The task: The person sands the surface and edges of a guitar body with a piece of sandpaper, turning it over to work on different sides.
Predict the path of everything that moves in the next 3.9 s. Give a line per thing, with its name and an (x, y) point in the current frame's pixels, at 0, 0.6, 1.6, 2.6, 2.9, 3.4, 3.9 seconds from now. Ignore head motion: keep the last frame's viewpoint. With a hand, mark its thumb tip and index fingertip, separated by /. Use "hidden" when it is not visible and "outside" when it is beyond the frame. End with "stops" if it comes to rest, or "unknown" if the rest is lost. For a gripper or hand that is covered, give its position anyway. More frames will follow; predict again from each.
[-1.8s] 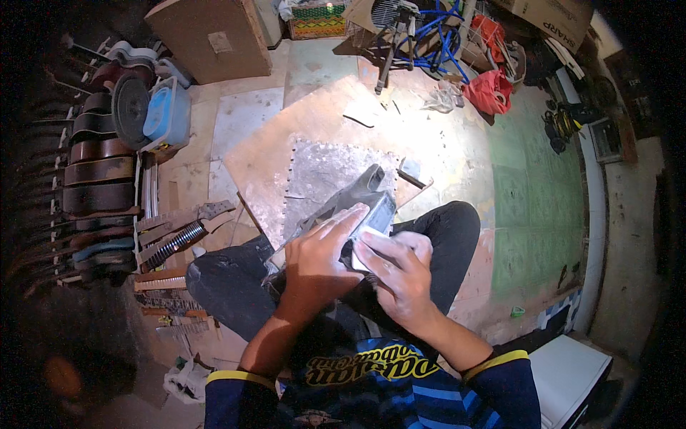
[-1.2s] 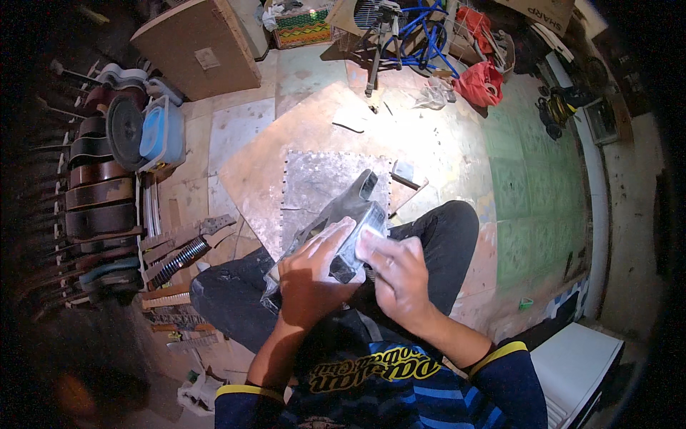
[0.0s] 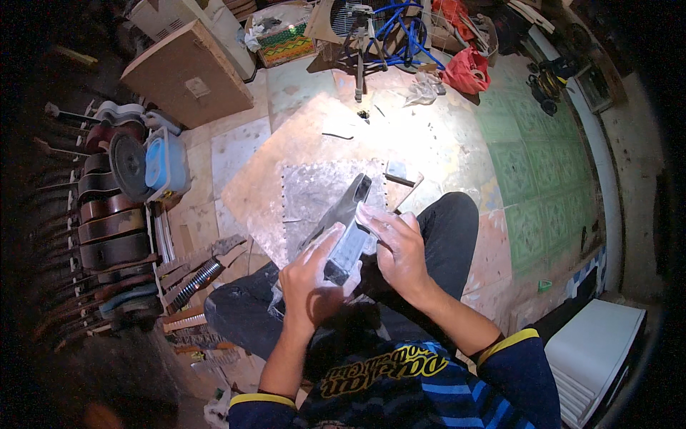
folded white sandpaper piece: (369, 217) (340, 260) (364, 219) (359, 237) (364, 225) (362, 234) (355, 252)
left hand: (357, 273)/(333, 230) (342, 264)/(324, 222) (347, 268)/(329, 228) (359, 271)/(330, 230) stops
right hand: (374, 251)/(352, 234) (356, 281)/(330, 262) (381, 246)/(354, 223) (378, 250)/(351, 231) (381, 241)/(355, 221) (383, 249)/(354, 228) (374, 254)/(350, 240)

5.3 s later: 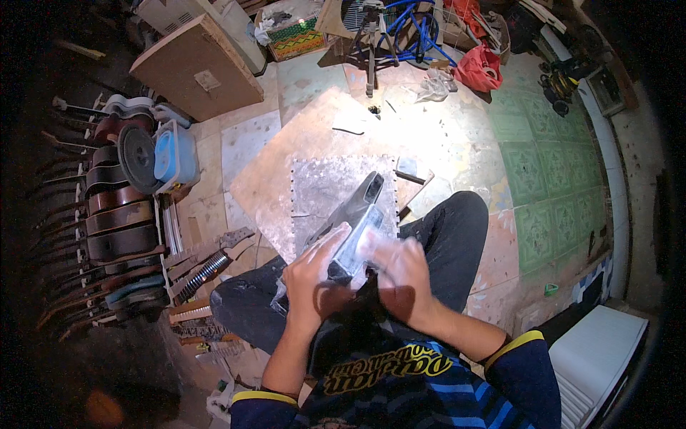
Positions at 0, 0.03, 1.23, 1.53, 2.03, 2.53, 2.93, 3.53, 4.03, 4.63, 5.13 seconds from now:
folded white sandpaper piece: (370, 243) (365, 256) (387, 223) (384, 227) (385, 226) (386, 225) (375, 245) (386, 219) (387, 214) (396, 216) (386, 226)
left hand: (365, 273)/(342, 229) (365, 273)/(341, 229) (362, 270)/(342, 228) (359, 267)/(341, 228) (359, 266)/(338, 231) (359, 268)/(338, 231) (360, 270)/(338, 231) (361, 266)/(340, 229) (363, 269)/(342, 230) (367, 274)/(355, 237) (371, 278)/(352, 238)
right hand: (392, 263)/(365, 243) (388, 272)/(360, 255) (403, 237)/(385, 209) (391, 245)/(373, 220) (389, 239)/(375, 216) (396, 239)/(378, 213) (397, 259)/(372, 235) (396, 234)/(376, 208) (388, 231)/(381, 205) (396, 234)/(387, 208) (393, 246)/(381, 224)

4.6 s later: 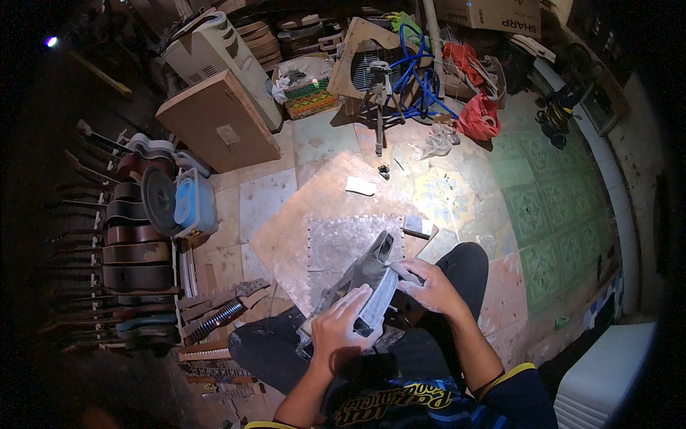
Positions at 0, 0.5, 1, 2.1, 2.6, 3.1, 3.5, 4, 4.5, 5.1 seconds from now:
folded white sandpaper piece: (402, 271) (393, 280) (386, 284) (389, 279) (388, 285) (380, 302) (389, 295) (391, 296) (393, 290) (388, 302)
right hand: (402, 287)/(394, 264) (400, 297)/(388, 278) (395, 301)/(381, 281) (396, 299)/(384, 277) (399, 299)/(387, 279) (388, 319)/(377, 299) (393, 319)/(383, 302) (400, 315)/(386, 300) (397, 308)/(389, 291) (398, 320)/(385, 303)

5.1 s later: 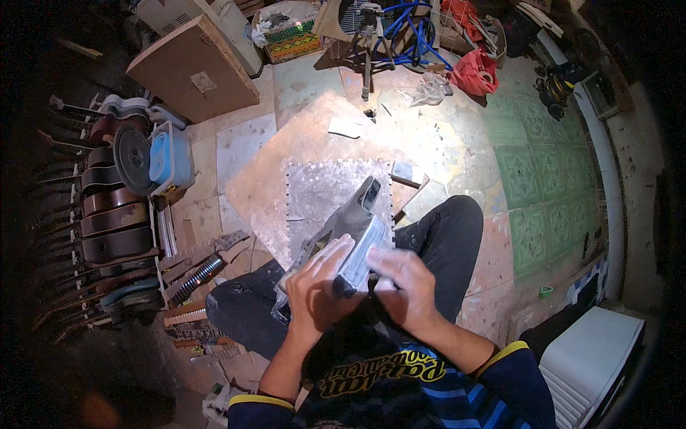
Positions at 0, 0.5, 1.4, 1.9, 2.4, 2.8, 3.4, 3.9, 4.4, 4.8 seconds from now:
folded white sandpaper piece: (376, 258) (383, 244) (384, 241) (382, 241) (378, 255) (361, 271) (371, 283) (367, 280) (371, 259) (360, 274)
right hand: (387, 279)/(372, 259) (386, 267)/(376, 245) (393, 260)/(380, 237) (387, 260)/(377, 237) (384, 273)/(373, 251) (364, 288)/(355, 275) (374, 295)/(359, 281) (380, 296)/(357, 281) (383, 274)/(363, 265) (375, 290)/(357, 273)

